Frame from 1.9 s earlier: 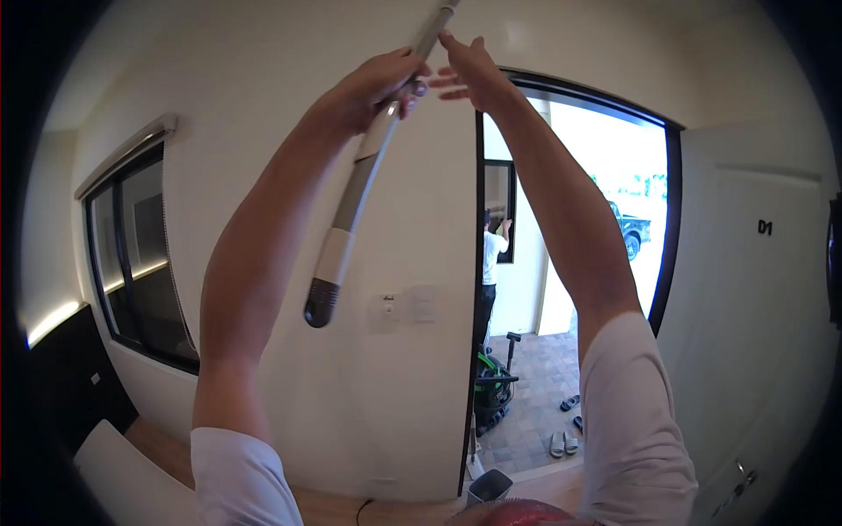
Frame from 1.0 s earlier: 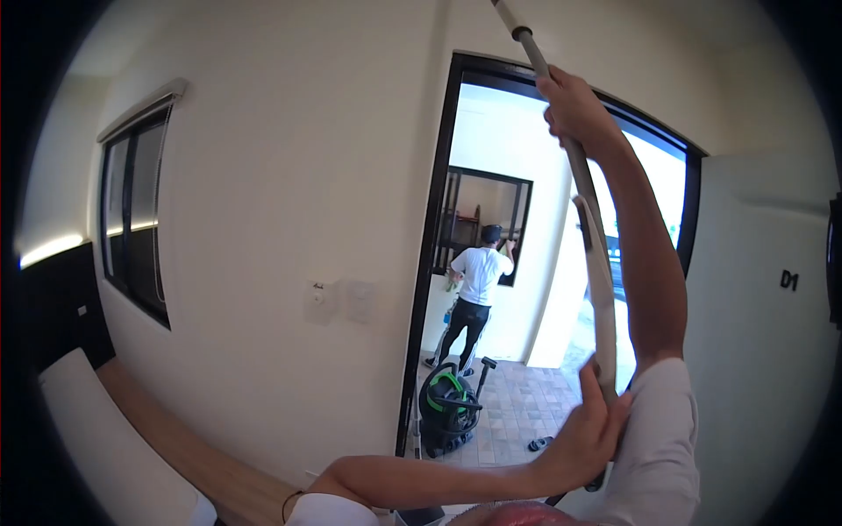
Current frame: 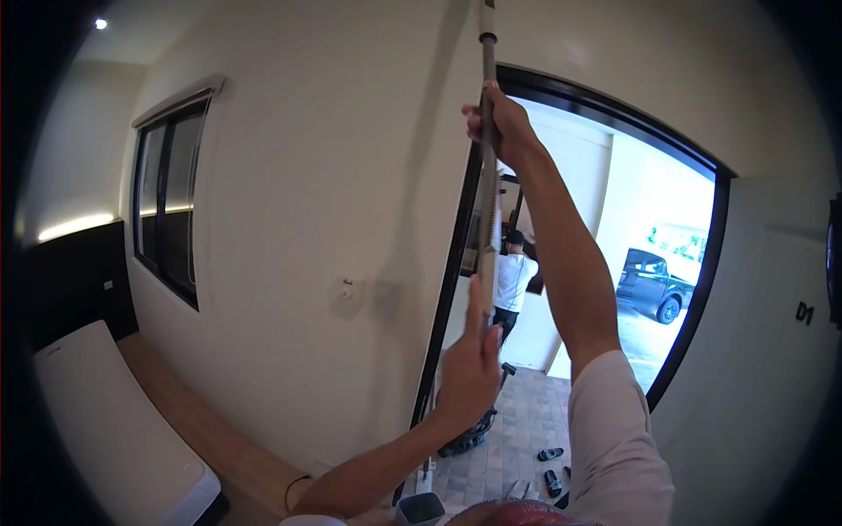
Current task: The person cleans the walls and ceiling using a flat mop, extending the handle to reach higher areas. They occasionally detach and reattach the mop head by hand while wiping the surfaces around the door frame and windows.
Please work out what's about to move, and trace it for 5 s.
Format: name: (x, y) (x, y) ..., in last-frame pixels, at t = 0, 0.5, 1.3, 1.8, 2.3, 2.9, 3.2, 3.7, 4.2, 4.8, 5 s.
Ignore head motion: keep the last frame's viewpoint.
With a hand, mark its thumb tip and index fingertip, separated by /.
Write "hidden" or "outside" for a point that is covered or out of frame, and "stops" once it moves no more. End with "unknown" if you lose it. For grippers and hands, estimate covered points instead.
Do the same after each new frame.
flat mop with long grey and white handle: (489, 171) (444, 142) (381, 271) (339, 269) (381, 301) (556, 332) (597, 328) (621, 380) (650, 282) (642, 322) (652, 306)
left hand: (495, 327)/(469, 278) (449, 346)/(423, 297) (269, 106)/(256, 106) (287, 63)/(305, 39) (331, 84)/(334, 57) (574, 363)/(546, 320) (606, 347)/(589, 311) (621, 437)/(631, 418) (644, 316)/(625, 309) (670, 299)/(647, 275) (643, 356)/(622, 339)
right hand: (493, 81)/(478, 88) (523, 180)/(513, 179) (369, 426)/(375, 443) (373, 494)/(378, 503) (407, 516)/(409, 522) (515, 461)/(510, 474) (529, 498)/(532, 495) (543, 514)/(530, 519) (592, 429)/(571, 422) (610, 415)/(588, 425) (579, 458)/(557, 467)

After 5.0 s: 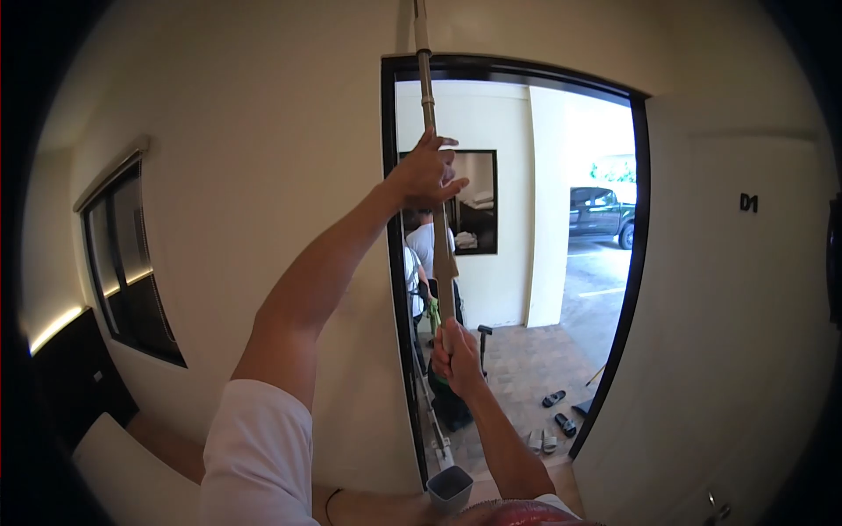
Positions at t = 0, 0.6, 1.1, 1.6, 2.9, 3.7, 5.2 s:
flat mop with long grey and white handle: (430, 125) (473, 277) (498, 285) (462, 218) (358, 156) (377, 273) (272, 117)
left hand: (465, 179)/(444, 178) (509, 397)/(490, 390) (534, 422)/(511, 412) (490, 317)/(471, 314) (381, 138)/(374, 122) (393, 449)/(386, 428) (302, 152)/(303, 148)
right hand: (454, 314)/(438, 333) (473, 505)/(470, 512) (508, 522)/outside (482, 465)/(466, 480) (354, 232)/(354, 236) (392, 502)/(394, 511) (283, 244)/(282, 271)

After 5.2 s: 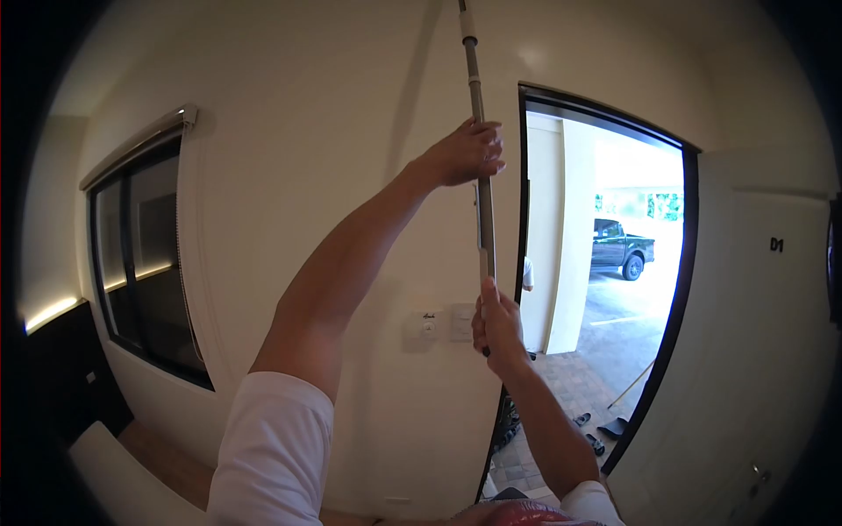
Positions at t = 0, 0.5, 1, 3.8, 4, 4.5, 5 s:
flat mop with long grey and white handle: (479, 116) (471, 103) (487, 227) hidden (462, 246) (459, 340) (472, 414)
left hand: (499, 168)/(489, 161) (491, 148)/(482, 139) (494, 304)/(489, 292) unknown
right hand: (490, 274)/(483, 306) (482, 257)/(477, 291) (472, 409)/(464, 430) unknown

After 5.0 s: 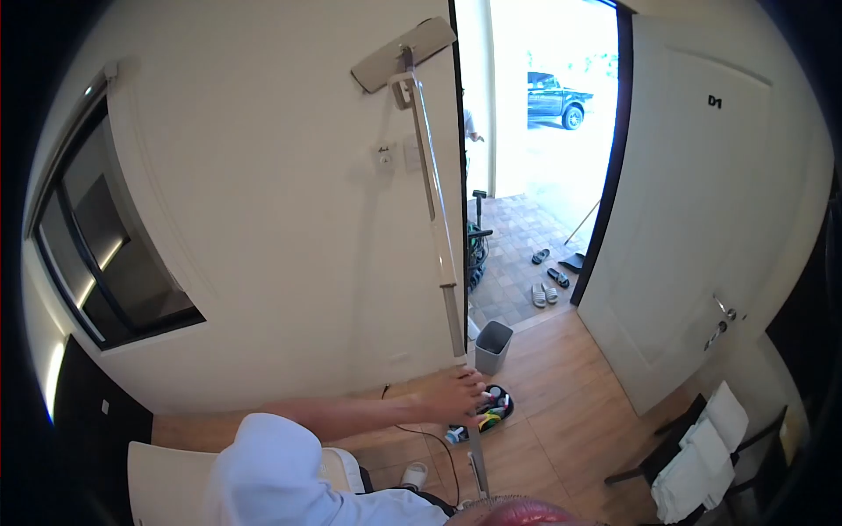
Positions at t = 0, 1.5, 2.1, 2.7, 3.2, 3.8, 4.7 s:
flat mop with long grey and white handle: (443, 256) outside outside outside outside outside outside
left hand: (485, 412)/(475, 393) (401, 15)/outside (401, 16)/outside (441, 30)/(437, 18) outside outside outside
right hand: (462, 498)/(468, 494) (447, 75)/(437, 125) (418, 88)/(410, 133) (432, 162)/(397, 204) (400, 53)/(379, 82) outside outside

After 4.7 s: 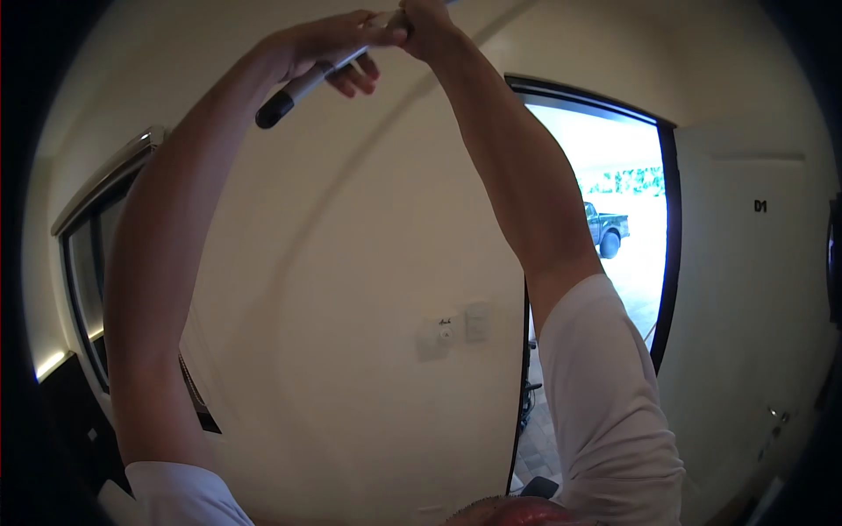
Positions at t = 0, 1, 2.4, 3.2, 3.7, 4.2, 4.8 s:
flat mop with long grey and white handle: (362, 46) (352, 61) (214, 77) (169, 126) hidden hidden (121, 153)
left hand: (408, 19)/(380, 30) (325, 92)/(306, 118) (177, 96)/(183, 122) (145, 132)/(144, 163) unknown
right hand: (403, 5)/(394, 10) (377, 17)/(377, 21) (262, 17)/(255, 28) (214, 47)/(225, 46) unknown

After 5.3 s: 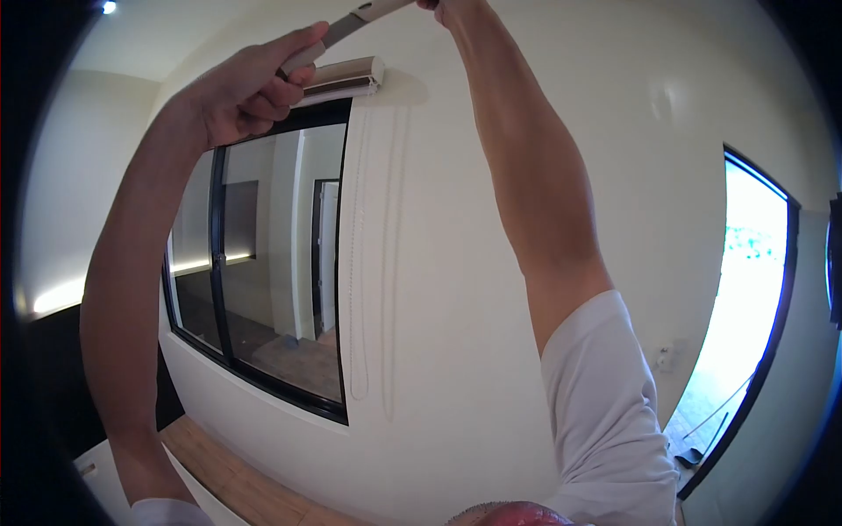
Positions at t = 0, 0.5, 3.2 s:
flat mop with long grey and white handle: (362, 16) (346, 12) (217, 102)
left hand: (324, 19)/(286, 73) (309, 40)/(302, 26) (204, 134)/(195, 136)
right hand: outside outside (247, 50)/(291, 40)

